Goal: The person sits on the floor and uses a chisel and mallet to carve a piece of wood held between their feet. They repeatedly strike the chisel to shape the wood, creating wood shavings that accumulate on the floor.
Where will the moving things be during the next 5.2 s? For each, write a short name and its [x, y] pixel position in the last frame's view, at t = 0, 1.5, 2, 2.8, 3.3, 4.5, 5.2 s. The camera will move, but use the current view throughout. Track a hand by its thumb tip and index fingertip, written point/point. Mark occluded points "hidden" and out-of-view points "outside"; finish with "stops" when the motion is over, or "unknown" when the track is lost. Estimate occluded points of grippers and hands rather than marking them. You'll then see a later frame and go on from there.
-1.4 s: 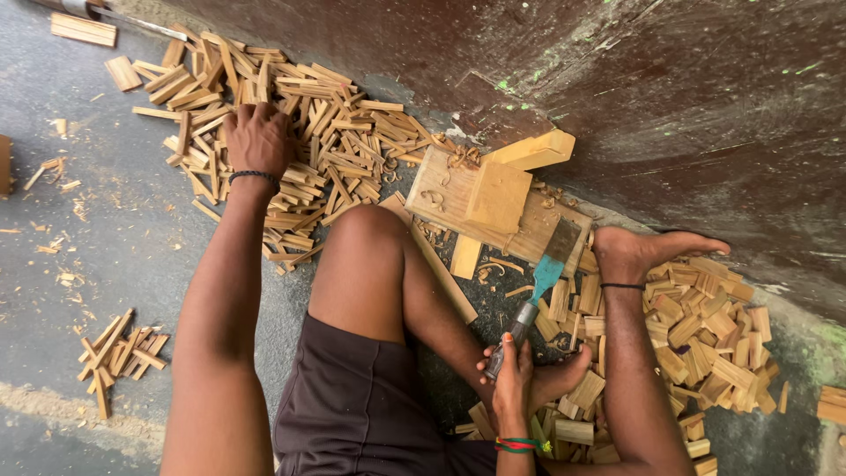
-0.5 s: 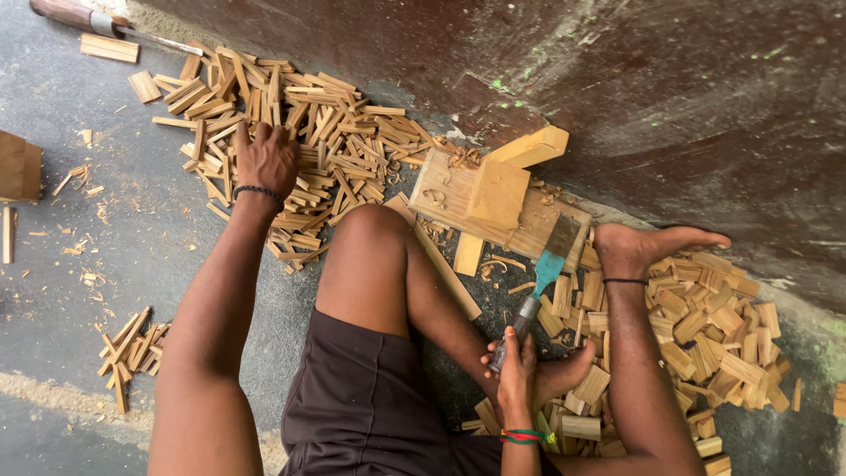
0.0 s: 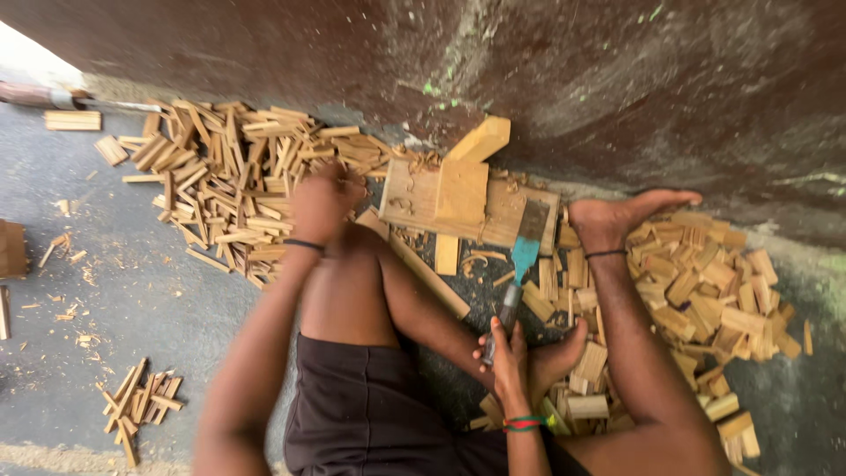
wide chisel with teal blade and dark handle: [517, 282] [517, 288] [521, 298] [486, 299] [486, 297] [477, 287] [475, 252]
left hand: [354, 177]/[344, 174] [467, 212]/[455, 178] [506, 252]/[496, 210] [533, 290]/[512, 284] [532, 286]/[513, 280] [520, 272]/[500, 264] [508, 234]/[494, 229]
right hand: [496, 319]/[497, 322] [492, 335]/[496, 330] [499, 351]/[524, 326] [500, 350]/[502, 325] [501, 348]/[503, 321] [477, 341]/[494, 313] [479, 293]/[485, 268]

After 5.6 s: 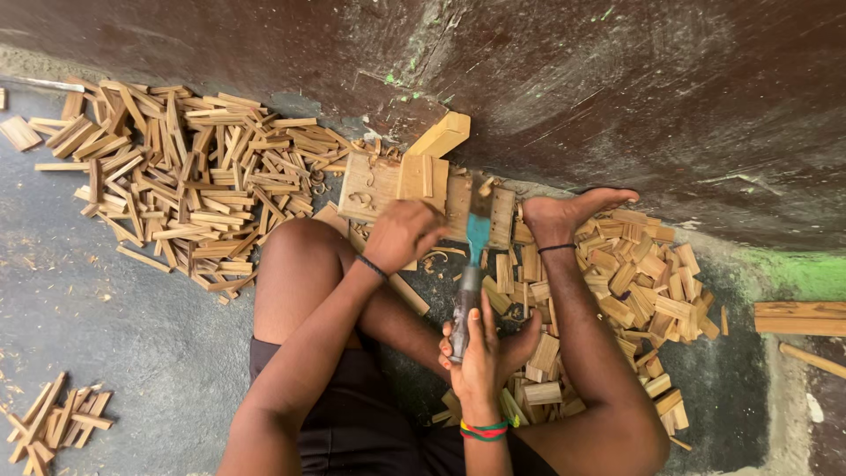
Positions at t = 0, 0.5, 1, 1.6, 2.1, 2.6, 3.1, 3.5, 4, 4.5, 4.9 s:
wide chisel with teal blade and dark handle: [473, 266] [497, 290] [482, 303] [470, 298] [459, 295] [449, 295] [441, 288] [440, 268] [437, 243] [465, 270] [457, 277]
left hand: [443, 232]/[431, 223] [435, 211]/[424, 179] [428, 203]/[415, 174] [425, 201]/[416, 178] [488, 252]/[478, 231] [489, 266]/[466, 265] [483, 260]/[457, 258] [481, 241]/[459, 236] [484, 223]/[467, 217] [425, 215]/[416, 196] [430, 209]/[422, 181]
right hand: [476, 314]/[479, 291] [508, 339]/[504, 311] [483, 349]/[497, 324] [468, 347]/[484, 321] [461, 348]/[476, 319] [453, 349]/[465, 318] [443, 341]/[457, 309] [436, 317]/[455, 287] [430, 289]/[448, 261] [461, 315]/[473, 292] [450, 320]/[468, 297]

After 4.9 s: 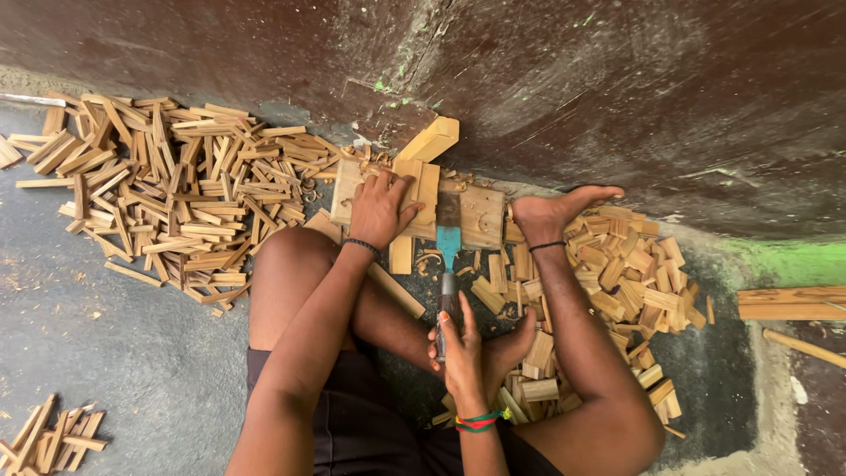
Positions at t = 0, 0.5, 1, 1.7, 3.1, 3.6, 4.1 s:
wide chisel with teal blade and dark handle: [448, 272] [452, 272] [458, 278] [457, 276] [451, 298] [448, 297] [441, 296]
left hand: [420, 206]/[411, 178] [422, 207]/[414, 179] [421, 207]/[411, 184] [416, 204]/[408, 184] [490, 295]/[475, 281] [486, 290]/[465, 280] [480, 294]/[453, 280]
right hand: [443, 315]/[459, 292] [450, 315]/[464, 292] [454, 321]/[468, 299] [453, 322]/[469, 300] [461, 349]/[471, 323] [461, 346]/[467, 322] [449, 344]/[456, 322]

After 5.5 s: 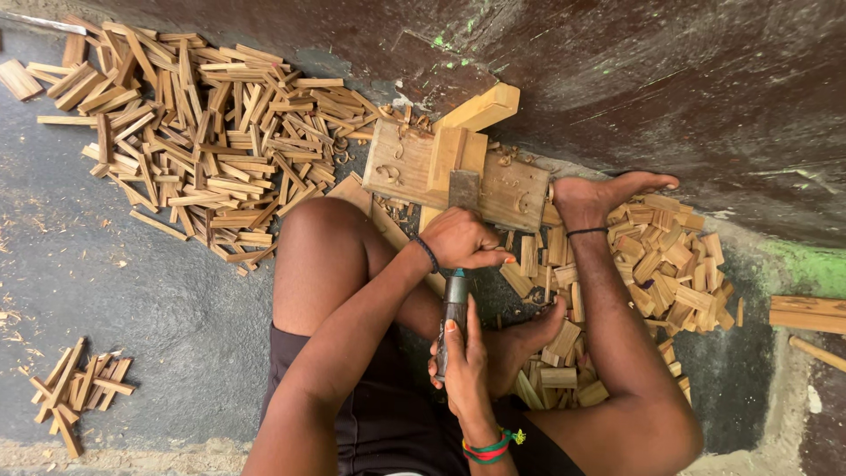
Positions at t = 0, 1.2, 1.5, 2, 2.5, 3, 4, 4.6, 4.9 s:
wide chisel with teal blade and dark handle: [457, 272] [483, 271] [472, 278] [473, 287] [475, 283] [471, 284] [455, 250] [456, 239] [459, 239]
left hand: [510, 257]/[471, 251] [534, 260]/[513, 252] [521, 260]/[501, 255] [521, 267]/[502, 261] [519, 263]/[502, 257] [518, 262]/[493, 259] [507, 227]/[479, 223] [507, 233]/[481, 219] [507, 235]/[483, 222]
right hand: [450, 321]/[468, 291] [484, 323]/[489, 295] [475, 329]/[482, 300] [480, 338]/[487, 310] [482, 335]/[488, 307] [480, 335]/[484, 308] [445, 305]/[462, 280] [440, 295]/[454, 265] [457, 295]/[455, 275]

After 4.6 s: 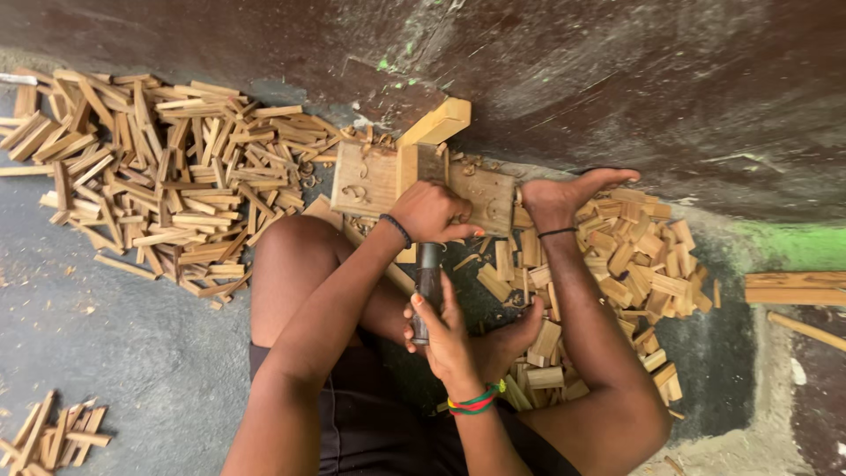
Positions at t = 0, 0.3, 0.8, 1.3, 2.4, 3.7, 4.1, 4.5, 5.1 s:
wide chisel with teal blade and dark handle: [430, 243] [432, 243] [476, 274] [461, 283] [454, 290] [448, 284] [449, 283] [449, 284] [441, 282]
left hand: [477, 233]/[452, 222] [479, 235]/[455, 225] [526, 262]/[501, 254] [506, 269]/[489, 262] [498, 268]/[478, 265] [491, 258]/[473, 258] [489, 254]/[469, 256] [485, 250]/[465, 250] [482, 250]/[458, 248]
right hand: [417, 300]/[430, 269] [433, 298]/[431, 279] [467, 341]/[484, 301] [456, 346]/[479, 307] [474, 342]/[475, 311] [472, 335]/[469, 306] [471, 334]/[470, 305] [464, 336]/[468, 305] [449, 336]/[458, 305]

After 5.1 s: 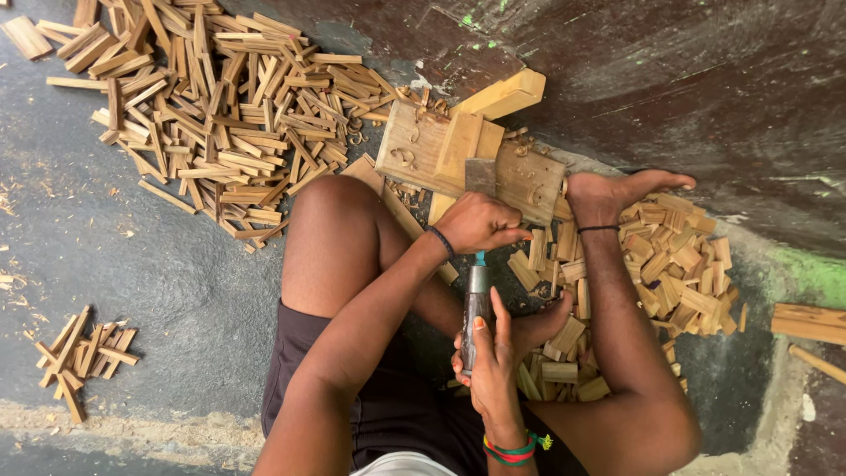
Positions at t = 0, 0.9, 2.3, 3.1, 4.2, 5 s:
wide chisel with teal blade and dark handle: [478, 263] [476, 236] [513, 268] [473, 291] [459, 289] [433, 283]
left hand: [527, 236]/[501, 231] [526, 213]/[495, 204] [476, 167]/[482, 137] [475, 165]/[473, 143] stops
right hand: [480, 319]/[490, 289] [470, 291]/[483, 262] [505, 317]/[512, 295] [464, 349]/[483, 320] [454, 351]/[471, 322] [432, 342]/[449, 313]

